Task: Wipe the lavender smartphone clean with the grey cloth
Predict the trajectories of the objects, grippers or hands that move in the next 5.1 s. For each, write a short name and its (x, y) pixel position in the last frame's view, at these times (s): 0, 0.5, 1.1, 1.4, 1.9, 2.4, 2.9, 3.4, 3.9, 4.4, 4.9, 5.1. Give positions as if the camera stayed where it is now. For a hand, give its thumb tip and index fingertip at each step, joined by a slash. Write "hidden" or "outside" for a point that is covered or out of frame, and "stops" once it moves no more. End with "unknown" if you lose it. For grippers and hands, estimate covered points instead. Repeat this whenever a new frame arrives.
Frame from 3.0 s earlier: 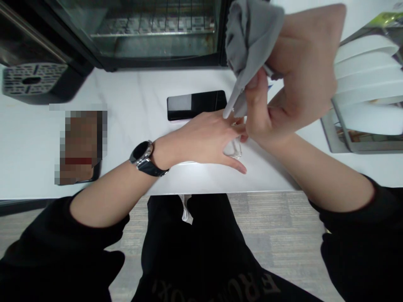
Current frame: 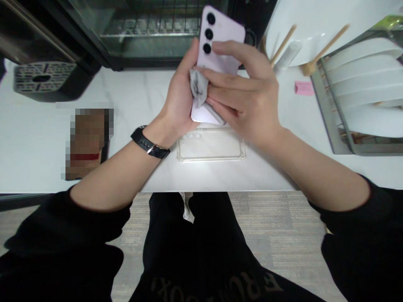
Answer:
lavender smartphone: (218, 65) (199, 52) (222, 91) (224, 67) (187, 44) (223, 82) (217, 61) (195, 48) (225, 82) (217, 59) (194, 42) (212, 51)
grey cloth: (200, 91) (212, 78) (230, 51) (206, 76) (199, 87) (238, 37) (198, 88) (213, 67) (246, 31) (197, 89) (216, 64) (232, 40)
left hand: (200, 41)/(238, 39) (178, 32)/(220, 11) (215, 53)/(233, 58) (207, 53)/(230, 55) (168, 27)/(215, 15) (213, 48)/(243, 47) (198, 37)/(232, 35) (172, 24)/(224, 12) (217, 48)/(263, 46) (194, 36)/(240, 34) (164, 21)/(218, 6) (186, 24)/(211, 27)
right hand: (206, 97)/(193, 84) (218, 88)/(203, 79) (237, 61)/(219, 59) (214, 90)/(192, 79) (214, 100)/(193, 88) (243, 56)/(222, 36) (209, 99)/(189, 77) (219, 82)/(210, 80) (252, 50)/(232, 26) (205, 108)/(190, 99) (225, 85)/(211, 80) (244, 62)/(223, 51)

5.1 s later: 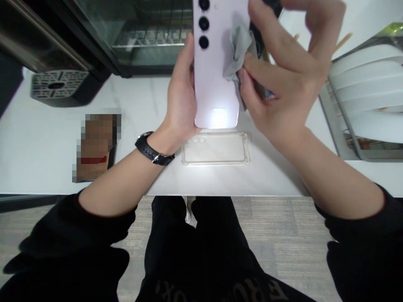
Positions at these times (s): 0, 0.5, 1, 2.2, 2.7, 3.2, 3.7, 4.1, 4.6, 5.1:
lavender smartphone: (219, 61) (216, 64) (213, 67) (227, 87) (201, 58) (231, 89) (220, 72) (199, 61) (230, 85) (220, 69)
grey cloth: (238, 52) (233, 55) (199, 105) (218, 72) (201, 92) (234, 52) (193, 104) (210, 88) (234, 45) (192, 101)
right hand: (250, 72)/(229, 61) (243, 75)/(221, 61) (210, 116)/(191, 108) (224, 91)/(208, 72) (219, 103)/(204, 95) (247, 76)/(232, 47) (211, 115)/(194, 107) (226, 94)/(211, 82) (248, 74)/(230, 35) (213, 115)/(192, 105)

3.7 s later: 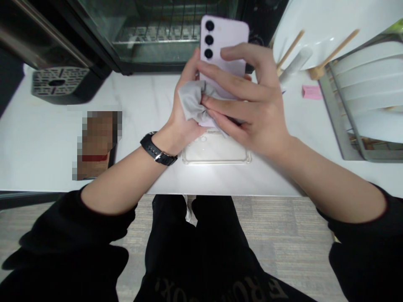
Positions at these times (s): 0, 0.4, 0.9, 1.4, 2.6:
lavender smartphone: (222, 69) (201, 57) (232, 82) (222, 66) (228, 79)
grey cloth: (195, 102) (212, 86) (237, 41) (193, 98) (205, 80)
left hand: (201, 50)/(242, 46) (179, 38)/(228, 20) (217, 57)/(224, 75) (192, 49)/(232, 53) (196, 67)/(223, 78)
right hand: (213, 113)/(195, 105) (228, 92)/(213, 79) (251, 70)/(233, 30) (214, 114)/(193, 102) (220, 106)/(197, 89)

